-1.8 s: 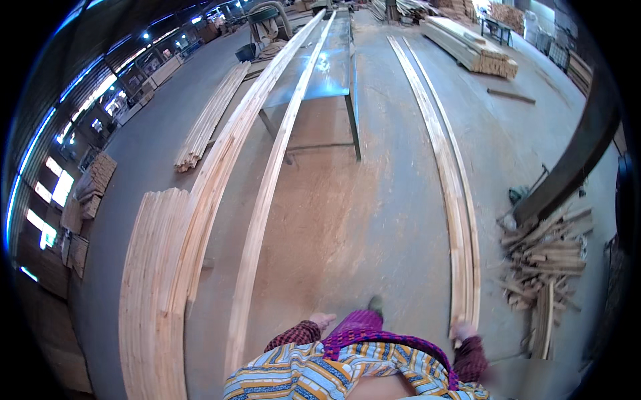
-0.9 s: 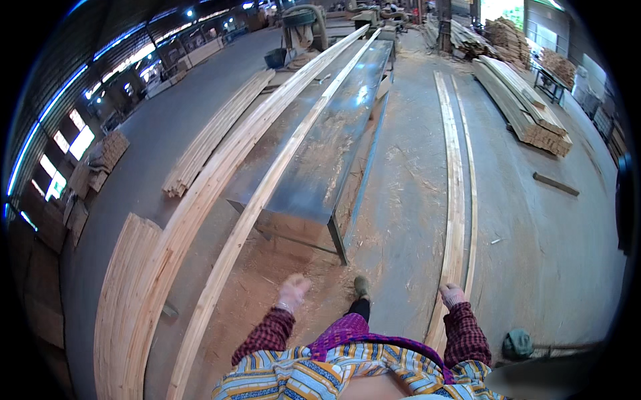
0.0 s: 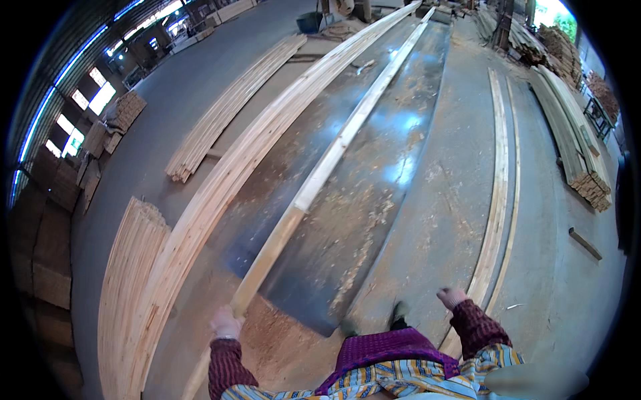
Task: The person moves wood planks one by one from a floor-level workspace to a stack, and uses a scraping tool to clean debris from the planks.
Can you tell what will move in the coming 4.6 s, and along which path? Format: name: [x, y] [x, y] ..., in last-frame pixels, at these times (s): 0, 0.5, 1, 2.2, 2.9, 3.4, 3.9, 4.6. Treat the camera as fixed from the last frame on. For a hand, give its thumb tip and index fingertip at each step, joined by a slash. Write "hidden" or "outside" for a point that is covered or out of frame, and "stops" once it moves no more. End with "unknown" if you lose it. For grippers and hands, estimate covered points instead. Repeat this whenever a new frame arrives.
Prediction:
long wood plank bundle: [236, 308] [319, 290] [352, 217] [405, 171] [414, 151] [405, 156] [382, 163] [397, 148]
long pale wood plank: [371, 98] [371, 98] [371, 98] [371, 85] [402, 73] [396, 86] [394, 96] hidden
left hand: [244, 319]/[230, 311] [282, 355]/[277, 345] [347, 256]/[327, 247] [410, 122]/[401, 125] [411, 114]/[403, 113] [408, 116]/[406, 121] [407, 114]/[401, 118] [406, 117]/[386, 114]
right hand: [438, 294]/[441, 292] [321, 285]/[311, 278] [385, 178]/[380, 174] [381, 94]/[373, 91] [413, 76]/[402, 74] [410, 78]/[401, 76] [404, 87]/[396, 86] [415, 76]/[414, 78]

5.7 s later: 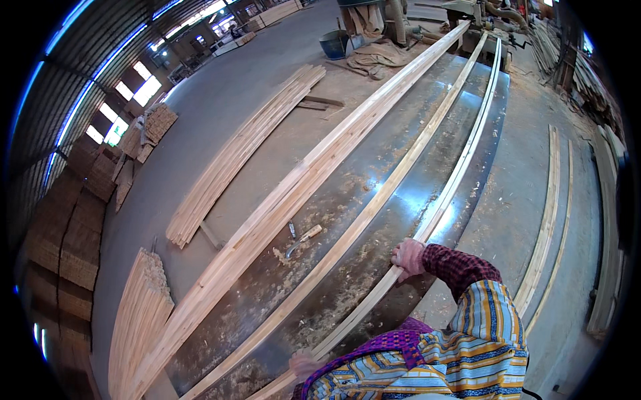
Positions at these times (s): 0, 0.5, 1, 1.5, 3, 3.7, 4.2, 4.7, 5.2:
long wood plank bundle: [371, 300] [363, 308] [358, 312] [344, 333] [346, 323] [353, 316] [359, 311] [364, 306] [375, 290]
long pale wood plank: [361, 222] [361, 222] [361, 222] [308, 277] hidden hidden hidden hidden hidden
left hand: [322, 356]/[306, 356] [331, 352]/[312, 350] [329, 354]/[313, 347] [335, 358]/[319, 354] [333, 349]/[314, 339] [317, 364]/[300, 358] [327, 358]/[307, 348] [338, 348]/[316, 336] [339, 348]/[318, 340]
right hand: [401, 282]/[400, 261] [381, 259]/[394, 258] [383, 255]/[395, 254] [327, 282]/[318, 267] [388, 299]/[372, 278] [373, 319]/[362, 298] [386, 303]/[375, 284] [370, 277]/[373, 264] [391, 234]/[402, 233]

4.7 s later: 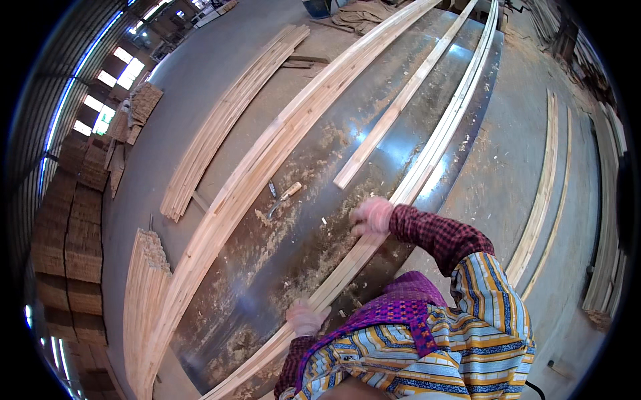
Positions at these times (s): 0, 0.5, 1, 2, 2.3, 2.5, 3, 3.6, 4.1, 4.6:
long wood plank bundle: [351, 265] [362, 249] [370, 244] [366, 247] [366, 247] [372, 242] [375, 234] [367, 248] [366, 256] [363, 267]
long pale wood plank: [406, 95] [406, 95] [406, 95] [406, 95] [406, 95] [406, 95] [406, 95] [406, 95] [406, 95] [262, 193]
left hand: [327, 309]/[305, 297] [328, 309]/[308, 301] [322, 302]/[312, 299] [330, 305]/[309, 300] [330, 301]/[308, 299] [330, 300]/[312, 297] [311, 300]/[302, 297] [330, 308]/[306, 305] [334, 312]/[312, 306] [337, 312]/[317, 305]
right hand: [354, 235]/[358, 220] [377, 189]/[389, 188] [383, 188]/[394, 187] [380, 187]/[389, 187] [382, 186]/[391, 186] [387, 186]/[396, 188] [380, 188]/[390, 188] [379, 191]/[389, 189] [372, 178]/[371, 164] [346, 210]/[327, 187]

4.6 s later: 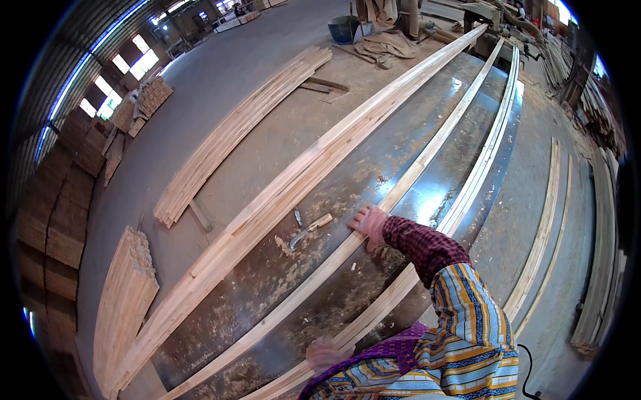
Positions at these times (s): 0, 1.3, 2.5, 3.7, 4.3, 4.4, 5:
long wood plank bundle: [381, 306] [378, 304] [354, 317] [381, 298] [373, 312] [378, 306] [381, 299]
long pale wood plank: [356, 240] [367, 292] hidden hidden hidden hidden hidden
left hand: [352, 350]/[329, 342] [352, 348]/[327, 333] [352, 341]/[325, 321] [349, 350]/[322, 330] [338, 352]/[309, 335] [345, 347]/[316, 331] [356, 345]/[327, 326]
right hand: [371, 248]/[353, 223] [384, 277]/[388, 270] [391, 262]/[391, 259] [409, 291]/[384, 270] [400, 309]/[375, 293] [411, 300]/[387, 281] [409, 292]/[392, 270]

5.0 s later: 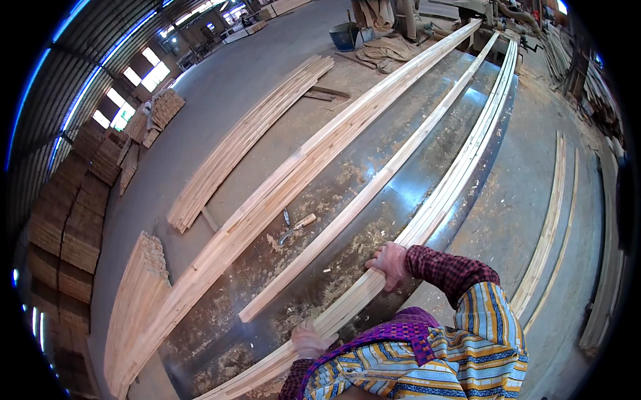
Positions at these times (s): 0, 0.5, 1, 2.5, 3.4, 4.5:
long wood plank bundle: [361, 293] [364, 289] [362, 292] [370, 293] [356, 304] [335, 319]
long pale wood plank: [386, 175] [386, 175] [386, 175] [350, 207] [312, 238] hidden
right hand: [386, 287]/[371, 265] [381, 227]/[390, 223] [364, 236]/[363, 224] [383, 207]/[371, 198] [330, 270]/[326, 257] [336, 324]/[334, 301]

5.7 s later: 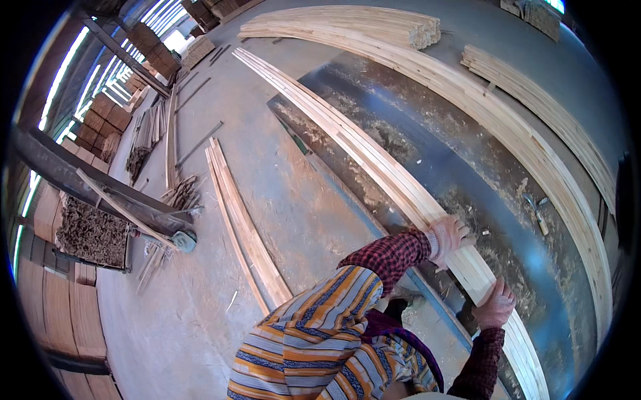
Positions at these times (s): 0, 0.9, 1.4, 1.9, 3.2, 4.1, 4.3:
long wood plank bundle: [461, 255] [434, 240] [398, 218] [303, 159] [235, 74] [241, 45] [247, 36]
left hand: [443, 267]/[471, 236] [431, 223]/[430, 233] [393, 209]/[403, 213] [284, 145]/[299, 148] [229, 70]/[236, 70] [234, 44]/[239, 46] [238, 37]/[243, 39]
right hand: [478, 305]/[502, 276] [507, 308]/[507, 306] [476, 278]/[478, 275] [372, 201]/[380, 204] [254, 74]/[257, 79] [250, 41]/[254, 43] [256, 31]/[259, 34]

